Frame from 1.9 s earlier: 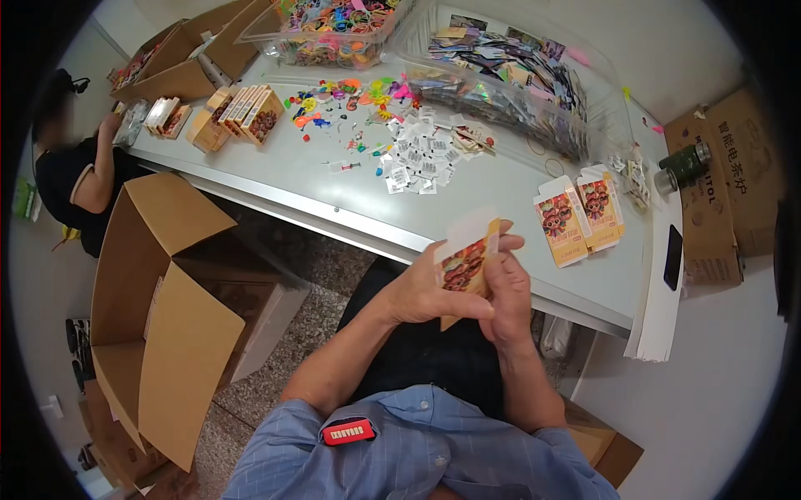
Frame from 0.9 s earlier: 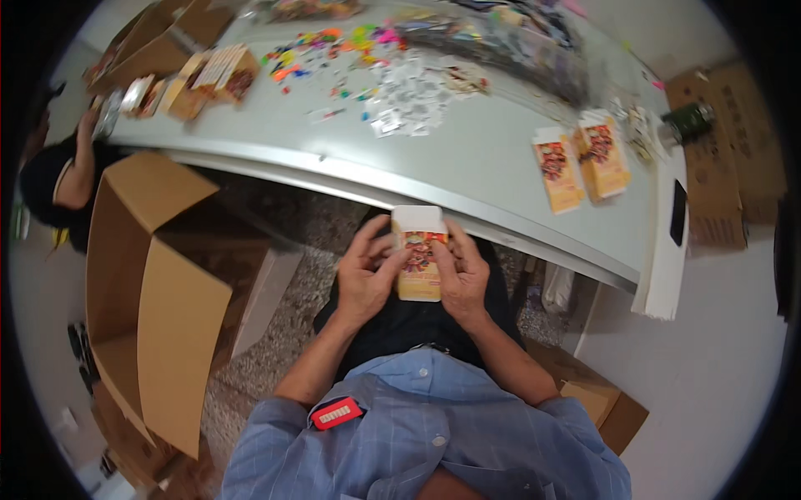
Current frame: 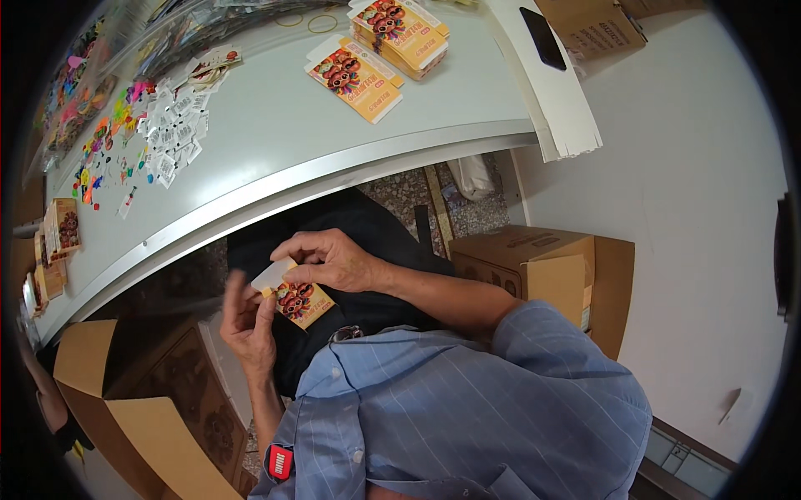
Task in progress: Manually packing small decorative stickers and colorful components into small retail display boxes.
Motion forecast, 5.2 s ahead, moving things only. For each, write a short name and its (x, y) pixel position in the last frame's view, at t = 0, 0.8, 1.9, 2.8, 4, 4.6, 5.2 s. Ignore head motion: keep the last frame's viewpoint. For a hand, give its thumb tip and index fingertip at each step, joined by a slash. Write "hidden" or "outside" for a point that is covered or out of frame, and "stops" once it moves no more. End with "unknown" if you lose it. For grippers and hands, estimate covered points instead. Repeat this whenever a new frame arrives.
orange printed retail box: (295, 296) (303, 303) (218, 187) (256, 138) (259, 126) (274, 141) (265, 133)
small printed picture card: hidden hidden hidden outside (253, 23) hidden hidden
left hand: (267, 298)/(256, 282) (278, 301)/(278, 290) (212, 205)/(193, 174) (251, 163)/(230, 143) (250, 151)/(236, 128) (267, 171)/(251, 154) (259, 164)/(247, 148)
right hand: (288, 278)/(277, 263) (296, 279)/(290, 278) (253, 158)/(223, 105) outside (256, 46)/(243, 38) (240, 63)/(232, 46) (257, 58)/(254, 53)

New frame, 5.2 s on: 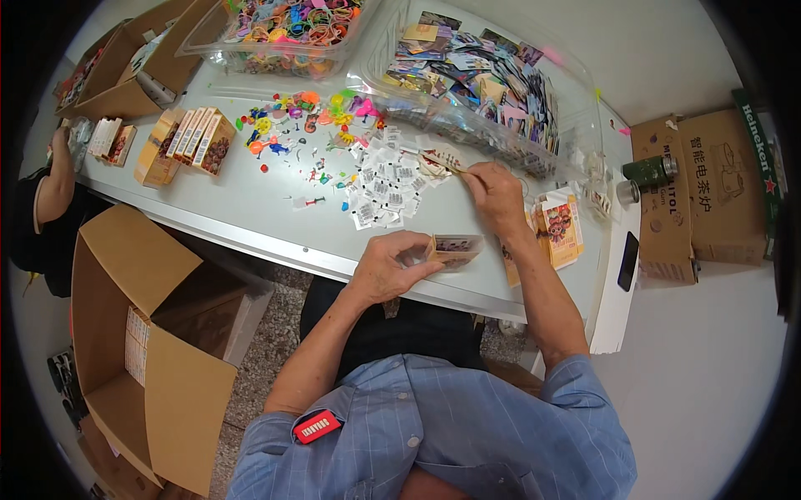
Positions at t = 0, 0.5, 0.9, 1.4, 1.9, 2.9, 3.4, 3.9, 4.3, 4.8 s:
orange printed retail box: (453, 250) (453, 241) (449, 256) (369, 266) (418, 245) (335, 217) (331, 218) (254, 179) (259, 173) (288, 186)
small decorative sticker: (458, 170) (473, 236) hidden hidden hidden hidden hidden hidden hidden hidden
small white printed packet: hidden hidden hidden (409, 203) (440, 242) hidden hidden hidden hidden hidden
small yellow plastic toy: hidden hidden hidden (345, 137) (345, 137) (345, 137) (365, 143) (360, 137) (348, 124) hidden
small round pinkish trinket: hidden hidden hidden hidden hidden hidden (322, 136) (322, 136) (329, 136) (283, 164)
left hand: (437, 268)/(433, 247) (435, 257)/(432, 231) (429, 271)/(430, 248) (366, 285)/(356, 264) (406, 266)/(400, 242) (328, 245)/(316, 227) (328, 243)/(313, 223) (256, 196)/(239, 185) (262, 193)/(245, 184) (281, 208)/(266, 189)
right hand: (469, 177)/(469, 170) (492, 240)/(486, 224) (487, 233)/(481, 215) (418, 212)/(423, 206) (458, 238)/(459, 230) (360, 137)/(359, 121) (368, 149)/(359, 130) (362, 121)/(358, 118) (328, 138)/(346, 125) (299, 160)/(294, 152)

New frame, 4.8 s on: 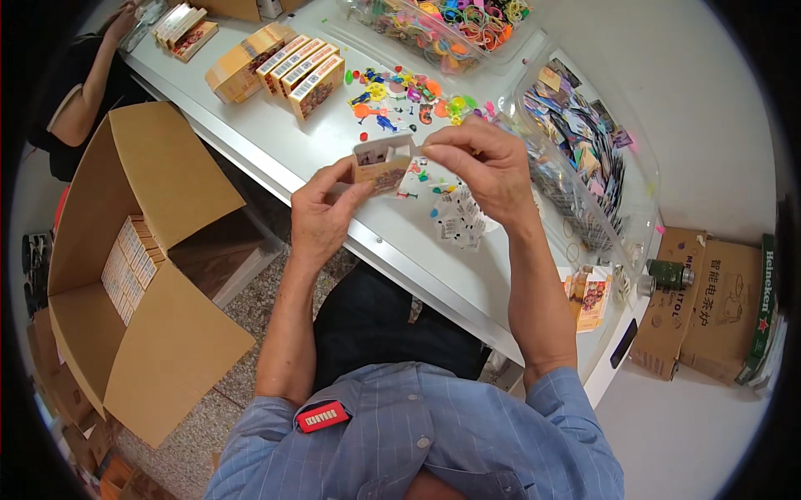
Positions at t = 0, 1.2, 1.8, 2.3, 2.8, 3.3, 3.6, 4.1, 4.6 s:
orange printed retail box: (383, 166) (443, 290) (484, 280) (472, 285) (471, 292) stops
left hand: (367, 186)/(357, 158) (420, 303)/(422, 260) (465, 287)/(483, 249) (462, 287)/(479, 267) (472, 287)/(474, 282) (466, 286)/(479, 273) (463, 291)/(481, 280) (473, 290)/(482, 272) (474, 286)/(483, 277)
right hand: (431, 153)/(428, 143) (479, 279)/(463, 271) (519, 283)/(528, 271) (481, 297)/(493, 284) (486, 298)/(494, 292) (485, 301)/(493, 287) (483, 300)/(491, 287) (486, 295)/(492, 281) (492, 292)/(492, 282)

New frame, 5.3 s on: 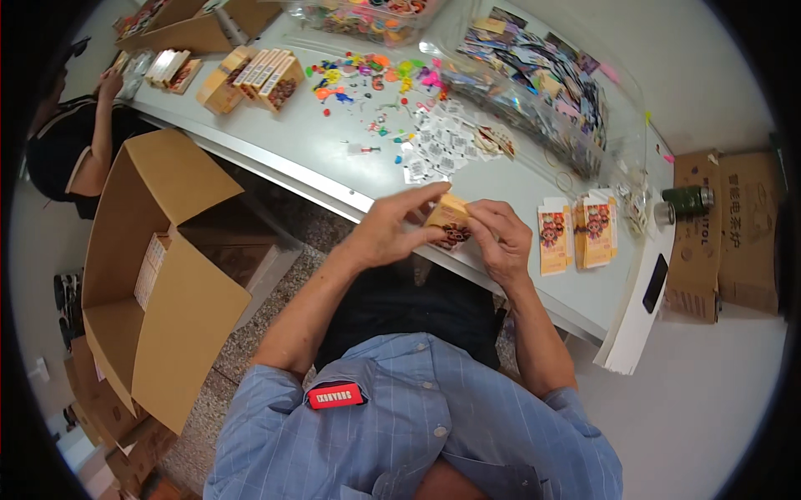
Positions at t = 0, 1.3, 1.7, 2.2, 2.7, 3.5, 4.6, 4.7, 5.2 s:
orange printed retail box: (449, 222) (286, 94) stops
orange printed retail box: (553, 236) (553, 236) (553, 236) (553, 236) (553, 236) (553, 225) (488, 221) (484, 227) (454, 239)
pile of colorful plastic trinkets: (376, 80) (382, 85) (380, 92) (379, 106) (375, 117) (372, 108) stops
left hand: (439, 234)/(446, 191) (287, 110)/(271, 102) (287, 110)/(272, 101) (373, 73)/(354, 58) (374, 65)/(378, 60) (331, 103)/(325, 85) (514, 219)/(518, 216) (494, 211)/(504, 214) (491, 261)/(512, 212)
right hand: (472, 222)/(468, 211) (317, 89)/(311, 77) (341, 104)/(335, 85) (382, 81)/(390, 62) (384, 83)/(404, 72) (558, 215)/(571, 203) (509, 259)/(516, 246) (519, 263)/(534, 244) (482, 258)/(499, 227)

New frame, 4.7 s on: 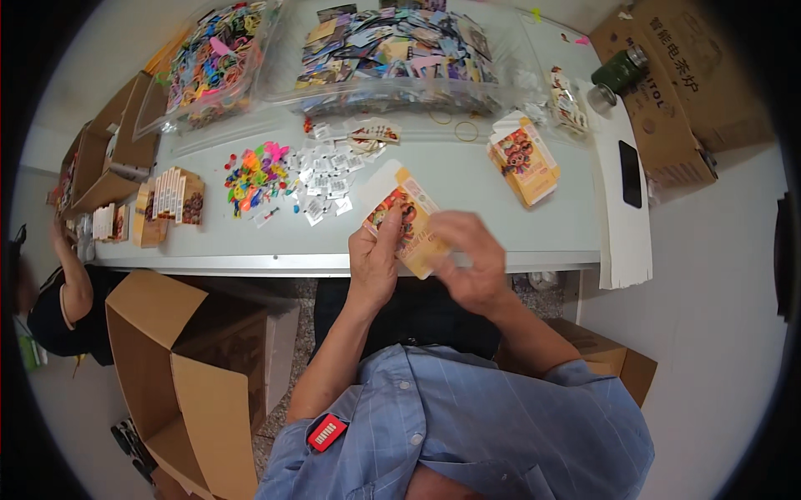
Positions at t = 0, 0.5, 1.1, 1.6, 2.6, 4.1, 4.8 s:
orange printed retail box: (405, 222) (370, 250) (359, 256) (353, 267) (364, 252) (353, 267) (349, 270)
left hand: (389, 210)/(406, 205) (397, 264)/(409, 201) (372, 249)/(363, 232) (374, 270)/(342, 231) (368, 245)/(366, 221) (371, 249)/(377, 238) (370, 246)/(378, 236)
right hand: (434, 248)/(435, 224) (400, 260)/(403, 222) (398, 247)/(390, 250) (396, 258)/(391, 247) (406, 239)/(399, 218) (403, 244)/(392, 236) (406, 241)/(391, 232)

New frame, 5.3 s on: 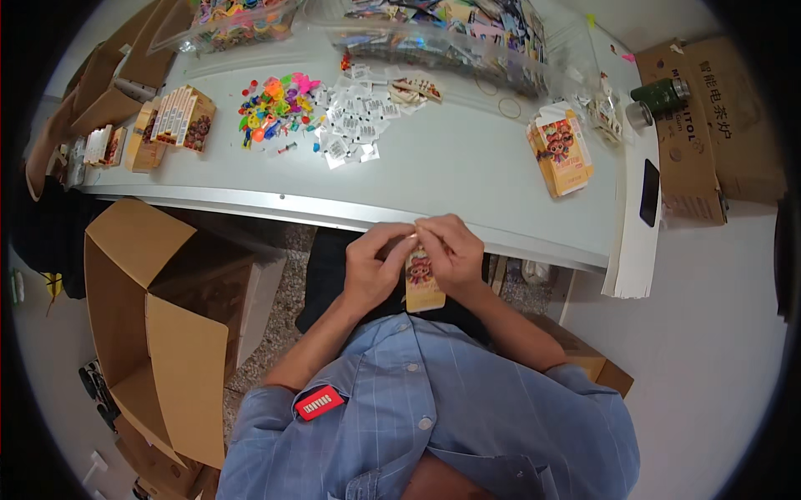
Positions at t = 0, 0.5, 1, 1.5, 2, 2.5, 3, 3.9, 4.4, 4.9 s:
orange printed retail box: (423, 274) (424, 206) (409, 202) (413, 201) (412, 203) (411, 206) (410, 213) (407, 179) stops
small decorative sticker: hidden hidden hidden hidden hidden hidden hidden (437, 88) (455, 110) hidden
left hand: (410, 240)/(412, 230) (411, 180)/(406, 159) (395, 183)/(402, 160) (398, 183)/(405, 161) (396, 180)/(407, 169) (401, 198)/(408, 185) (382, 221)/(374, 180) (394, 191)/(375, 147) (396, 192)/(375, 148) (395, 197)/(378, 154)
right hand: (424, 233)/(422, 225) (439, 171)/(430, 159) (429, 181)/(418, 169) (432, 176)/(424, 167) (431, 180)/(423, 171) (428, 206)/(421, 180) (438, 234)/(413, 227) (448, 95)/(447, 87) (464, 106)/(460, 98) (417, 151)/(409, 139)

